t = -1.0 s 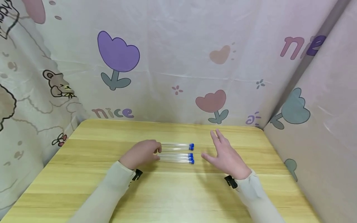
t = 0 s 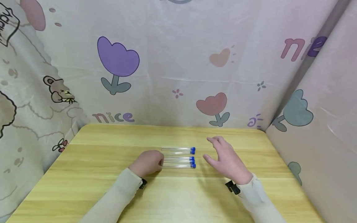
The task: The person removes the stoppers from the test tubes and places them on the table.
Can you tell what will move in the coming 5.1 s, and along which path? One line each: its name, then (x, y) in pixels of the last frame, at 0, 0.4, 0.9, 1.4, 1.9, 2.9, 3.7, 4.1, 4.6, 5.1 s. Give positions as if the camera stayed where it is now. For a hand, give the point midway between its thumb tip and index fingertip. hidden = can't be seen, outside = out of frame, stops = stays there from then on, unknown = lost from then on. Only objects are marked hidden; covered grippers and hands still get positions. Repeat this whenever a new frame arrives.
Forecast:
clear test tube: (176, 166) (177, 168) (183, 156) (180, 149) (175, 141) (176, 141) stops
blue stopper: (194, 166) (195, 165) (205, 154) (206, 148) (199, 142) (201, 141) stops
left hand: (156, 169) (156, 173) (164, 161) (158, 152) (155, 140) (156, 144) stops
right hand: (202, 148) (200, 150) (197, 148) (198, 149) (194, 144) (197, 144) (200, 142) (200, 141) (200, 140) (199, 143)

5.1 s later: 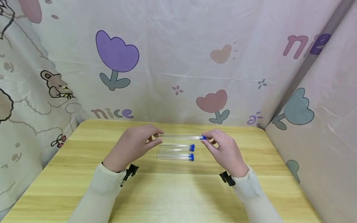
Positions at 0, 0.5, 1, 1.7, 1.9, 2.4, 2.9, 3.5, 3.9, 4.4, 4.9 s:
right hand: (198, 141) (198, 143) (198, 141) (199, 145) (199, 145) (197, 146) (197, 148) (197, 149) (199, 142) (200, 140) (202, 140)

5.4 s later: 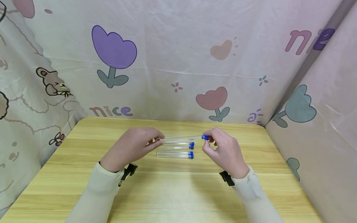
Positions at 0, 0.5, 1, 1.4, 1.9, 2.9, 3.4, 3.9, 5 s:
blue stopper: (206, 138) (203, 136) (203, 136) (203, 136) (202, 137) (197, 144) (199, 140) stops
left hand: (159, 143) (157, 137) (157, 139) (157, 139) (156, 140) (153, 136) (155, 138) stops
right hand: (203, 140) (200, 139) (198, 140) (198, 140) (197, 141) (192, 148) (194, 144) stops

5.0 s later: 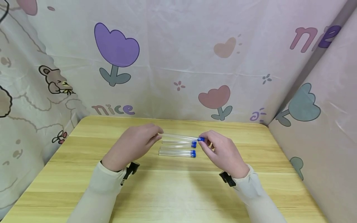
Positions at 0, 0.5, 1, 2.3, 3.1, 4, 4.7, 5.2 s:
right hand: (196, 143) (196, 144) (196, 144) (199, 141) (199, 141) (195, 150) (199, 141) (198, 142)

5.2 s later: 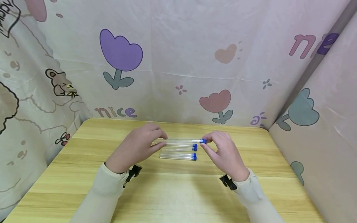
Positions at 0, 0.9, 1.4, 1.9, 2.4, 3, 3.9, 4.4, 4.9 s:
clear test tube: (180, 141) (178, 144) (179, 154) (178, 162) stops
blue stopper: (204, 141) (203, 142) (203, 146) (204, 145) (206, 143) (206, 143) (209, 141) (216, 149) (215, 152)
left hand: (162, 144) (161, 149) (161, 157) (164, 163) (163, 161) (166, 158) (159, 149) stops
right hand: (199, 145) (198, 147) (198, 150) (199, 147) (201, 147) (202, 146) (205, 144) (211, 152) (211, 149)

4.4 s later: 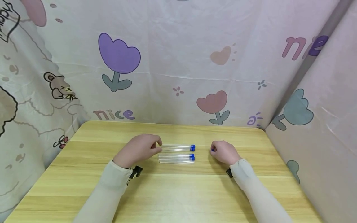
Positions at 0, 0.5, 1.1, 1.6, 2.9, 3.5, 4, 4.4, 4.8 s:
clear test tube with blue stopper: (177, 149) (177, 149) (177, 149) (177, 149) (177, 149) (177, 150) (179, 145) (184, 139) (185, 136)
left hand: (157, 150) (157, 150) (157, 144) (158, 146) (164, 152) (164, 153) (164, 149) (165, 142) (164, 140)
right hand: (209, 152) (209, 149) (199, 141) (201, 150) (201, 149) (201, 150) (203, 144) (200, 141) (200, 140)

